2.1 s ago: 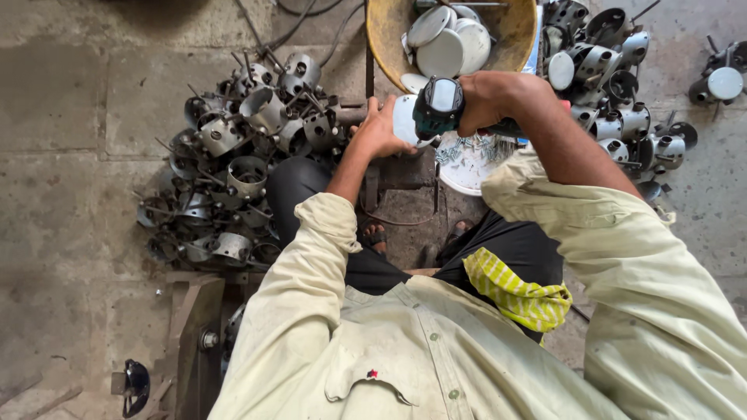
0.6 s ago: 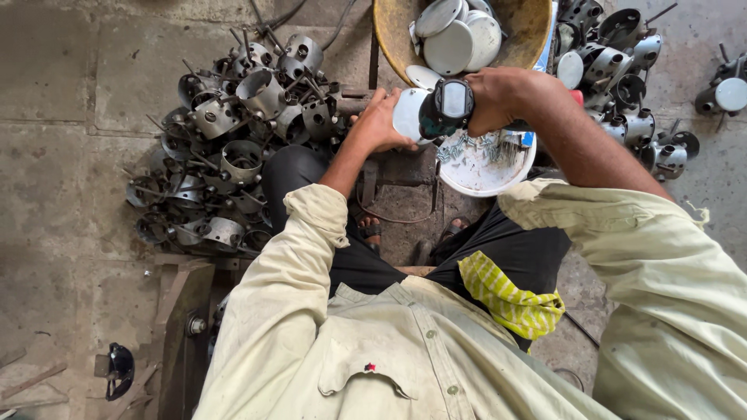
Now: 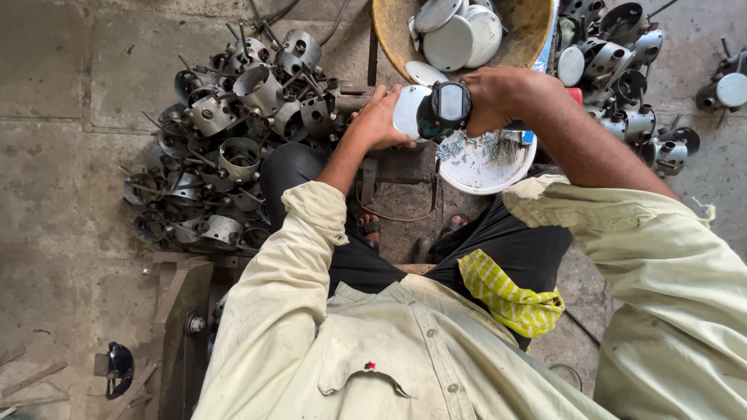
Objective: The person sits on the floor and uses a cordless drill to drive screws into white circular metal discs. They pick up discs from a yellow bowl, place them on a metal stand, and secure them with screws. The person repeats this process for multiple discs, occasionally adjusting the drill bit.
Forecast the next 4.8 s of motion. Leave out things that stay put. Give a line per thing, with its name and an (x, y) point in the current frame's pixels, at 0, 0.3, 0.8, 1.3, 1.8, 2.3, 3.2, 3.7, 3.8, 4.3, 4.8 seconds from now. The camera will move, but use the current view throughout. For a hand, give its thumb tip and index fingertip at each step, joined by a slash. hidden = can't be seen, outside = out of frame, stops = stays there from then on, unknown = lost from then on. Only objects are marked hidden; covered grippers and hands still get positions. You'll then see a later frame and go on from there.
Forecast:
teal cordless drill: (449, 111) (452, 110) (470, 63) (478, 71) (477, 86) (479, 87) (489, 79) (504, 115) (512, 124) (506, 139) (496, 147)
metal housing with white disc cap: (412, 111) (413, 109) (421, 111) (423, 110) (421, 108) (422, 107) (426, 108) (428, 127) (428, 122) (432, 120) (430, 113)
left hand: (411, 151)/(396, 83) (412, 150)/(397, 81) (412, 147)/(401, 79) (417, 147)/(407, 87) (419, 144)/(404, 84) (423, 141)/(403, 83) (425, 144)/(401, 76) (442, 135)/(414, 80) (448, 133)/(406, 79) (454, 139)/(412, 83) (452, 131)/(413, 83)
right hand: (484, 127)/(478, 116) (489, 128)/(477, 115) (488, 100)/(491, 82) (469, 97)/(468, 86) (463, 111)/(466, 96) (465, 115)/(466, 102) (479, 107)/(473, 92) (486, 142)/(486, 122) (491, 148)/(491, 134) (484, 159)/(489, 146) (474, 167)/(478, 158)

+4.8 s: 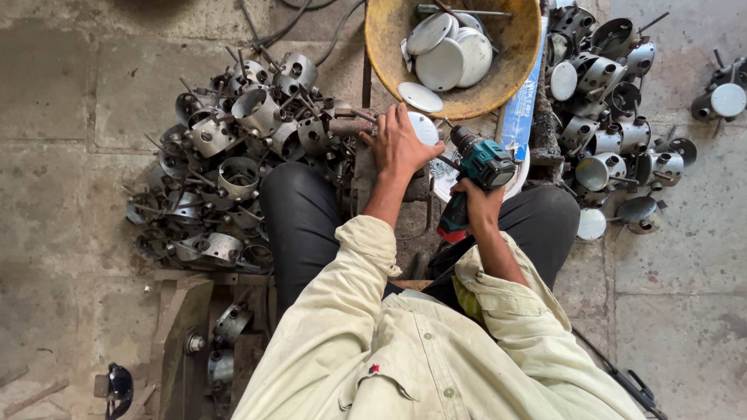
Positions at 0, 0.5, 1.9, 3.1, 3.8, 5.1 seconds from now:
teal cordless drill: (482, 163) (476, 139) (445, 88) (439, 87) (479, 189) (422, 154)
metal housing with white disc cap: (418, 133) (416, 131) (418, 131) (418, 135) (410, 147) (403, 144)
left hand: (439, 150)/(400, 104) (437, 147)/(398, 105) (439, 146)/(401, 107) (440, 147)/(401, 107) (404, 183)/(400, 153) (400, 174)/(399, 154)
right hand: (462, 183)/(465, 175) (465, 165)/(462, 149) (470, 117)/(468, 109) (472, 110)/(467, 101) (470, 221)/(468, 192) (450, 177)/(461, 167)

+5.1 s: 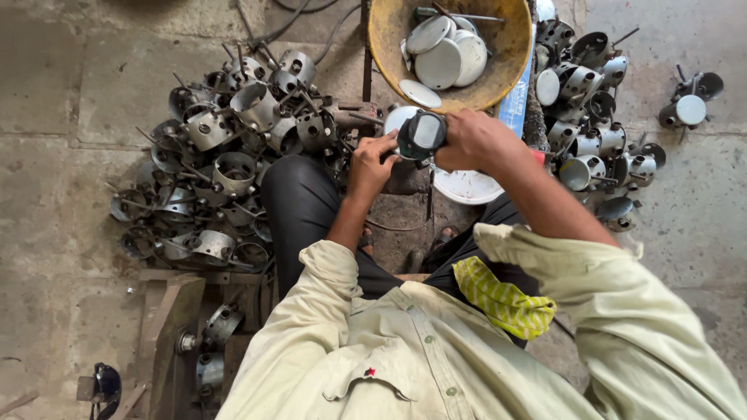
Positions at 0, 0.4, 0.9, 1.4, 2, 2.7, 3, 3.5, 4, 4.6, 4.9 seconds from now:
teal cordless drill: (423, 135) (422, 127) (449, 144) (538, 272) (552, 262) (557, 249) (558, 242) (572, 260) (571, 253) stops
metal housing with white disc cap: (403, 128) (404, 128) (411, 135) (418, 146) (626, 96) hidden hidden hidden hidden hidden hidden
perforated metal housing with rods: (207, 128) (207, 128) (207, 128) (207, 128) (207, 128) (207, 128) (207, 128) (211, 143) (221, 171) (414, 163) (429, 155)
left hand: (399, 158)/(398, 138) (398, 156)/(396, 136) (399, 166)/(400, 146) (422, 187)/(437, 115) (603, 133)/(605, 55) (222, 211)/(191, 196) (244, 200)/(212, 172) (229, 152)/(199, 134) (223, 167)/(200, 171) (390, 186)/(401, 180) (403, 187)/(413, 168)
right hand: (450, 157)/(460, 149) (446, 152)/(448, 139) (474, 168)/(476, 150) (541, 301)/(556, 249) (545, 288)/(561, 237) (549, 266)/(537, 250) (554, 255)/(532, 240) (566, 274)/(570, 283) (572, 268)/(570, 273) (549, 278)/(582, 264) (545, 280)/(586, 264)

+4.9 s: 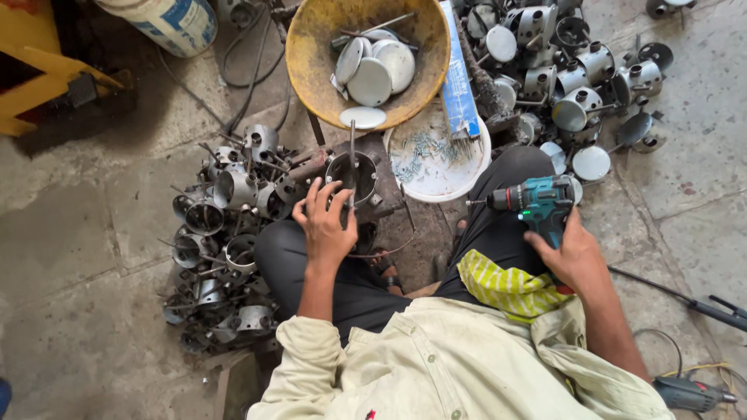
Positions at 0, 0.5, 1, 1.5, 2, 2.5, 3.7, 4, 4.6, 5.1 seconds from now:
teal cordless drill: (542, 201) (523, 207) stops
white metal disc: (363, 117) (354, 117) (360, 123) (378, 100) (400, 120) (473, 251) (467, 257) (475, 267) (480, 239) (352, 182)
yellow striped cloth: (509, 289) (509, 289) (503, 284) (523, 259) (531, 251) (515, 279) (535, 282) (534, 284) (522, 287) (500, 302)
left hand: (351, 209)/(349, 191) (391, 124)/(349, 81) (382, 120)/(344, 96) (388, 128)/(373, 74) (387, 138)/(389, 82) (451, 243)/(492, 218) (448, 232)/(477, 231) (444, 232)/(469, 243) (449, 224)/(458, 230) (322, 182)/(329, 178)
right hand: (527, 237)/(566, 205) (539, 262)/(578, 207) (482, 286)/(486, 258) (523, 249)/(528, 232) (530, 247)/(530, 234) (480, 258)/(483, 250) (478, 257)/(473, 233) (475, 285)/(455, 268) (473, 277)/(459, 251) (512, 239)/(514, 225)

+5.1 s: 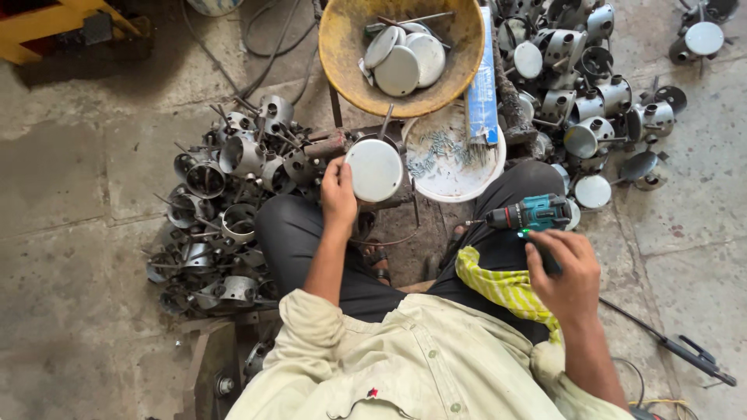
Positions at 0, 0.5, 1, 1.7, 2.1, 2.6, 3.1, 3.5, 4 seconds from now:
teal cordless drill: (540, 217) (536, 217) (535, 220) (543, 222) (537, 228) (594, 234) (505, 254) (500, 256) (482, 274)
perforated metal housing with rods: (376, 182) (366, 174) (377, 169) (369, 165) (371, 172) stops
white metal disc: (373, 170) (366, 165) (375, 160) (366, 156) (370, 162) stops
small screw: hidden hidden hidden hidden hidden (440, 176) (438, 183) (436, 188) (431, 197)
left hand: (345, 165)/(353, 163) (383, 170)/(344, 134) (363, 191)/(399, 142) (424, 180)/(398, 139) (446, 177)/(445, 176) (455, 175)/(453, 175) (417, 178)/(434, 174) (423, 186)/(434, 178) (421, 197)/(434, 194)
right hand: (531, 247)/(535, 234) (548, 229)/(572, 203) (522, 247)/(574, 209) (532, 254)/(575, 213) (533, 265)/(568, 209) (558, 257)/(565, 234) (462, 269)/(469, 246) (456, 274)/(462, 254) (442, 273)/(443, 263)

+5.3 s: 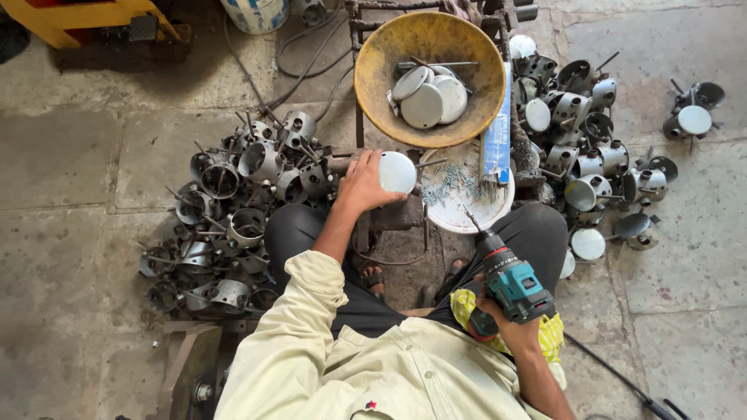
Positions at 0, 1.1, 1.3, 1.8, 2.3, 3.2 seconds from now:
teal cordless drill: (511, 286) (490, 280) (475, 268) (455, 232) (454, 209) (433, 138)
perforated metal housing with rods: (392, 181) (404, 201) (406, 205) (409, 206) (409, 203) (409, 195)
white metal disc: (393, 174) (406, 194) (408, 198) (411, 200) (410, 196) (410, 187)
small screw: (466, 211) (446, 214) (430, 205) (414, 188) (408, 178) (401, 167)
left hand: (404, 200)/(378, 149) (403, 226)/(389, 165) (407, 227)/(391, 169) (411, 231)/(399, 173) (413, 227)/(400, 169) (415, 216)/(395, 160)
right hand: (478, 301)/(482, 280) (466, 297)/(470, 280) (458, 289)/(469, 281) (450, 263)/(457, 242) (460, 229)/(462, 217) (451, 166)/(461, 154)

